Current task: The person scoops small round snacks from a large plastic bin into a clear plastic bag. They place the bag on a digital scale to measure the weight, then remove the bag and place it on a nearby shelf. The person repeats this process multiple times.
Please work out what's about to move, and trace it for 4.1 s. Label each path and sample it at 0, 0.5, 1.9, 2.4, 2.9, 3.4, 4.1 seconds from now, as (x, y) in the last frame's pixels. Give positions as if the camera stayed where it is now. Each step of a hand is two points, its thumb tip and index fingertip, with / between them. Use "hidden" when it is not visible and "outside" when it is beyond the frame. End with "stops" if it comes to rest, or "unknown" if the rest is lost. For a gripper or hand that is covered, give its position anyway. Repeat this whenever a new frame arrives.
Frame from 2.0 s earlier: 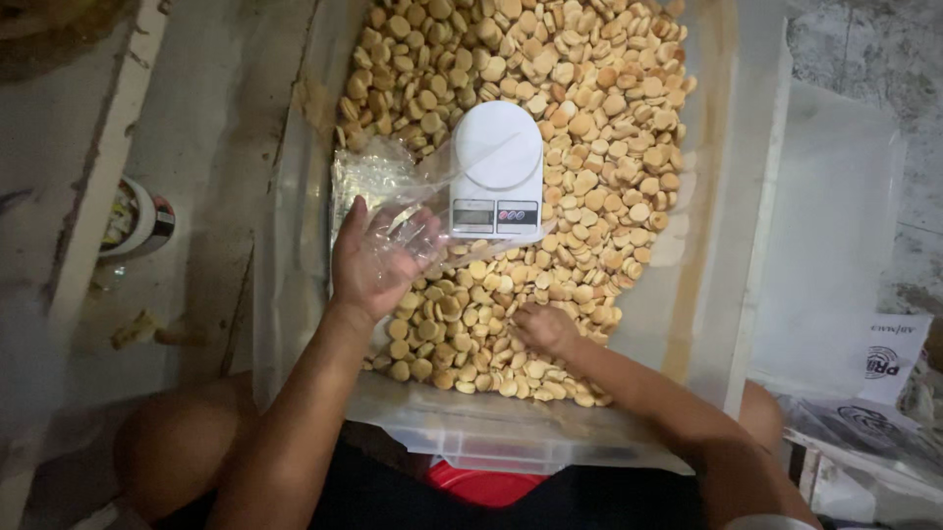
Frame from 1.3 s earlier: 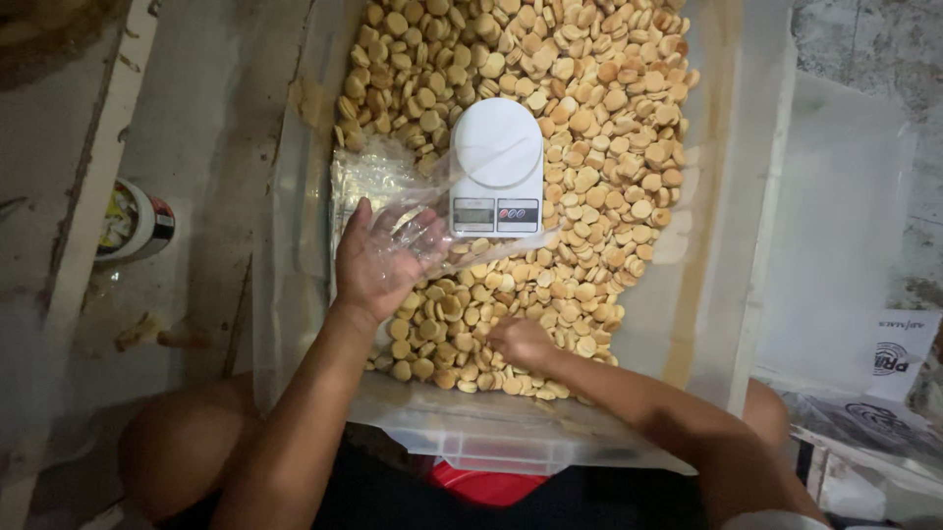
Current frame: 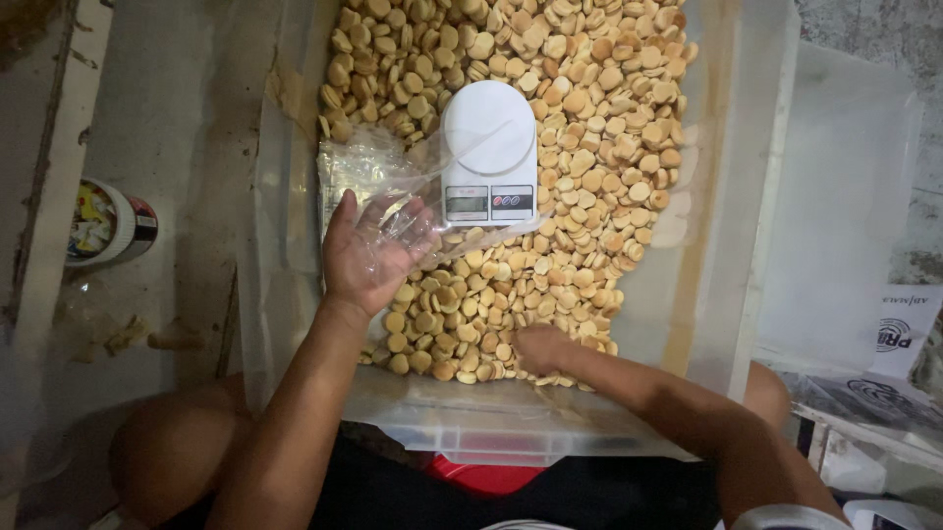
clear plastic snack bag: (420, 218) (422, 220) (428, 232) (428, 228) (434, 241) (438, 239) (443, 242)
left hand: (344, 194)/(388, 199) (350, 198)/(397, 199) (358, 204)/(411, 213) (350, 200)/(412, 202) (361, 199)/(433, 198) (363, 195)/(439, 199) (378, 188)/(447, 193)
right hand: (529, 368)/(533, 360) (493, 344)/(484, 338) (818, 245)/(821, 242) (425, 312)/(452, 263) (485, 344)/(478, 309) (512, 361)/(500, 342) (463, 272)/(425, 182)

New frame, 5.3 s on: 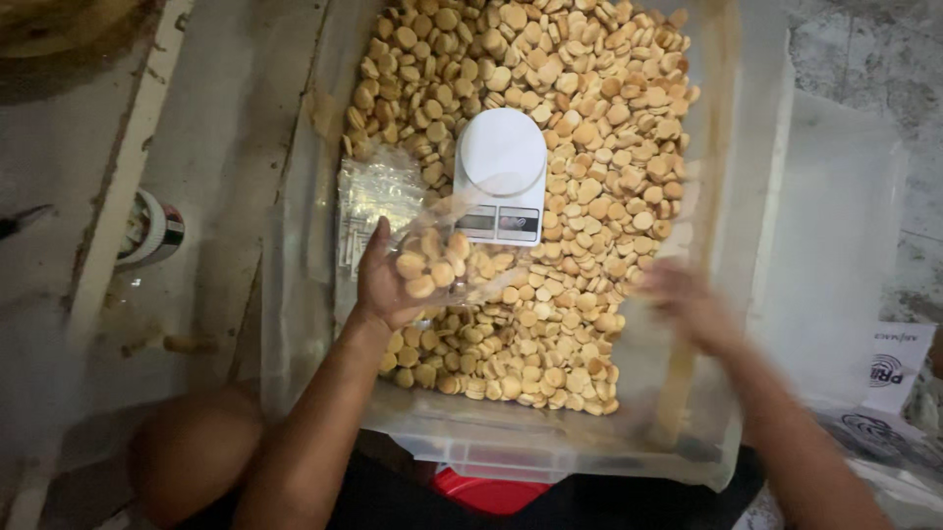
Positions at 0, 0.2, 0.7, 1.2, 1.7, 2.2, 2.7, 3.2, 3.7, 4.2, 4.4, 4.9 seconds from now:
clear plastic snack bag: (445, 259) (448, 264) (448, 265) (451, 262) (460, 272) (466, 258) (473, 257) (445, 262) (460, 283) (461, 283) (462, 283) (468, 263)
left hand: (380, 219)/(448, 218) (380, 223)/(444, 221) (380, 223)/(442, 222) (381, 221)/(447, 223) (393, 217)/(463, 221) (398, 214)/(461, 214) (406, 214)/(469, 215) (386, 203)/(450, 208) (402, 219)/(471, 225) (405, 220)/(473, 229) (409, 221)/(475, 231) (409, 212)/(473, 220)
right hand: (674, 284)/(659, 278) (819, 281)/(802, 286) (780, 272)/(786, 261) (493, 338)/(518, 302) (508, 343)/(505, 314) (554, 301)/(554, 263) (492, 267)/(530, 172) (527, 306)/(530, 288) (468, 360)/(461, 332) (491, 381)/(485, 342) (491, 382)/(481, 341) (577, 292)/(577, 241)

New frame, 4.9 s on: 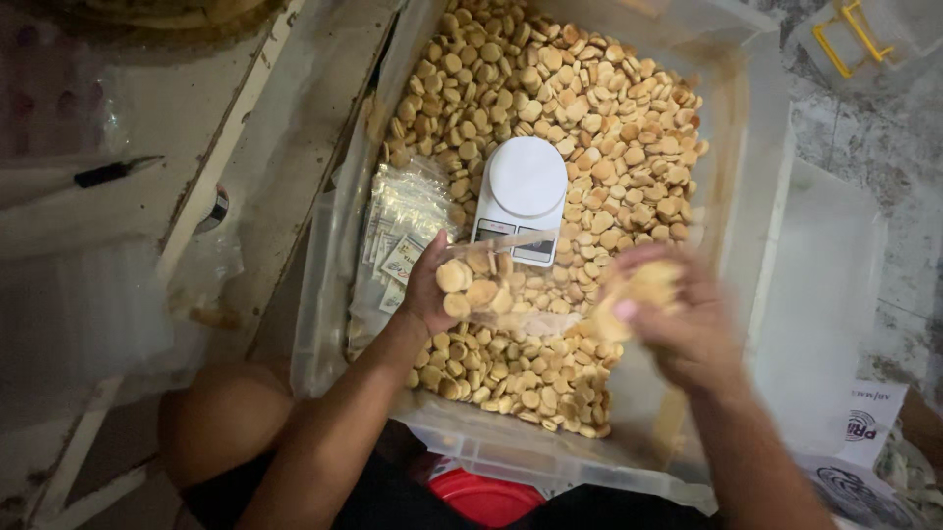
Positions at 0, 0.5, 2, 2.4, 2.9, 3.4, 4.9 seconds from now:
clear plastic snack bag: (489, 284) (489, 280) (484, 295) (484, 290) (486, 276) (490, 298) (494, 308)
left hand: (440, 231)/(498, 245) (446, 231)/(511, 250) (438, 241)/(492, 250) (439, 237)/(499, 247) (442, 231)/(502, 242) (477, 242)/(523, 271) (454, 243)/(515, 256)
right hand: (607, 320)/(611, 275) (517, 307)/(504, 245) (514, 394)/(497, 365) (523, 386)/(513, 365) (529, 281)/(530, 240) (527, 319)/(496, 281) (485, 379)/(487, 356)

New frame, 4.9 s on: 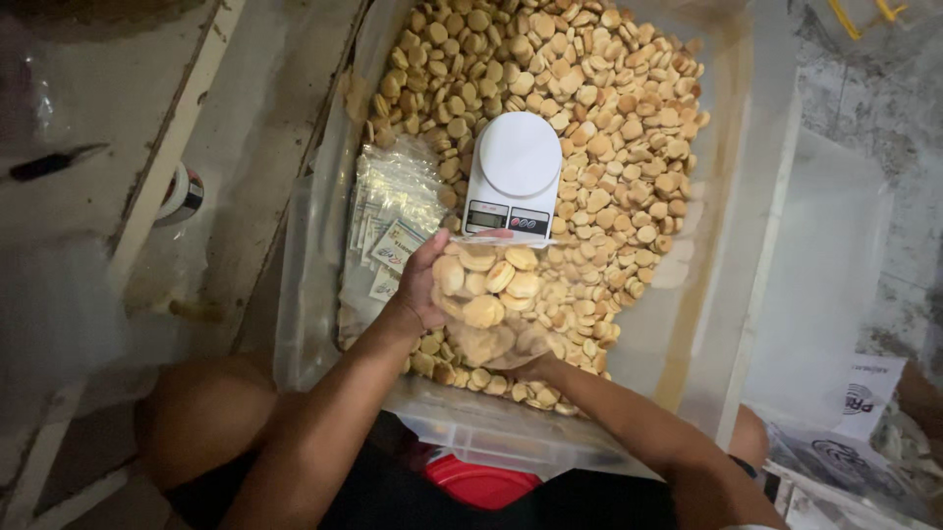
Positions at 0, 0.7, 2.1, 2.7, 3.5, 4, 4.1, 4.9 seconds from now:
clear plastic snack bag: (489, 294) (490, 259) (499, 286) (499, 272) (513, 246) (488, 220) (505, 207) (548, 237)
left hand: (446, 225)/(511, 238) (434, 212)/(495, 216) (441, 226)/(509, 242) (443, 220)/(503, 226) (462, 222)/(513, 217) (404, 196)/(507, 191) (397, 201)/(503, 200) (435, 203)/(510, 203)
right hand: (482, 365)/(484, 341) (646, 280)/(675, 216) (471, 373)/(486, 332) (522, 345)/(518, 324) (573, 325)/(572, 301) (533, 275)/(549, 271) (557, 263)/(572, 256) (624, 292)/(645, 284)

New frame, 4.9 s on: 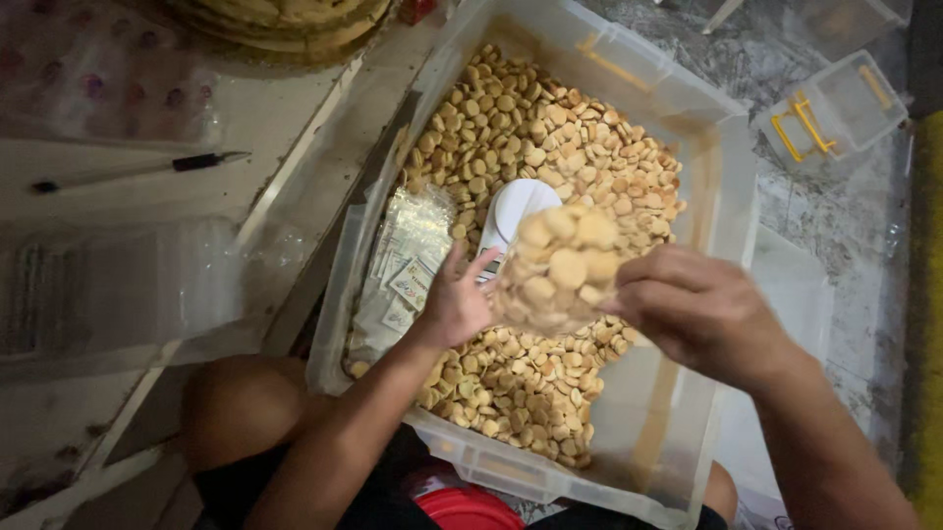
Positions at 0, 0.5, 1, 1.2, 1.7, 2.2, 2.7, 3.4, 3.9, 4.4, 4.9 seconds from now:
clear plastic snack bag: (560, 268) (545, 286) (549, 251) (549, 250) (572, 279) (568, 214) (545, 197) (541, 196) stops
left hand: (453, 243)/(511, 251) (481, 238)/(552, 264) (476, 237)/(525, 239) (493, 246)/(536, 248) (448, 243)/(483, 263) (448, 245)/(465, 260) (446, 242)/(462, 256) (443, 239)/(449, 250) stops
right hand: (615, 312)/(631, 306) (609, 308)/(608, 291) (586, 297)/(595, 285) (606, 286)/(610, 263) (616, 317)/(626, 311) (591, 245)/(604, 250) (561, 230)/(574, 196) (558, 185)/(566, 178) (538, 187)/(545, 173) (585, 196)/(598, 206) (561, 198)/(562, 191)

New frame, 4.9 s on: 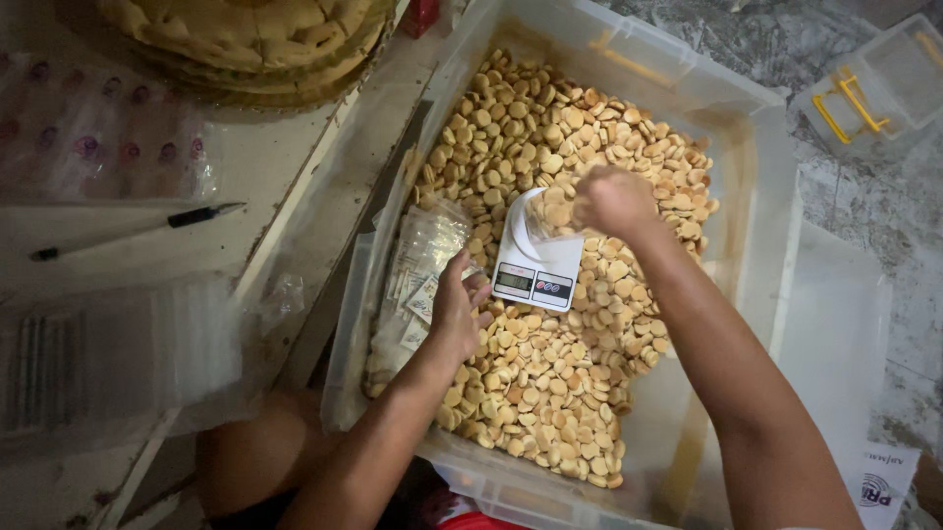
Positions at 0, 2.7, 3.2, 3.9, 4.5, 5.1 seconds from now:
clear plastic bag with white label: hidden hidden (422, 253) (606, 379) (584, 391) (593, 411)
left hand: (462, 254)/(466, 260) (429, 271)/(433, 259) (429, 300)/(405, 270) (592, 320)/(584, 322) (579, 334)/(577, 359) (578, 338)/(577, 369)

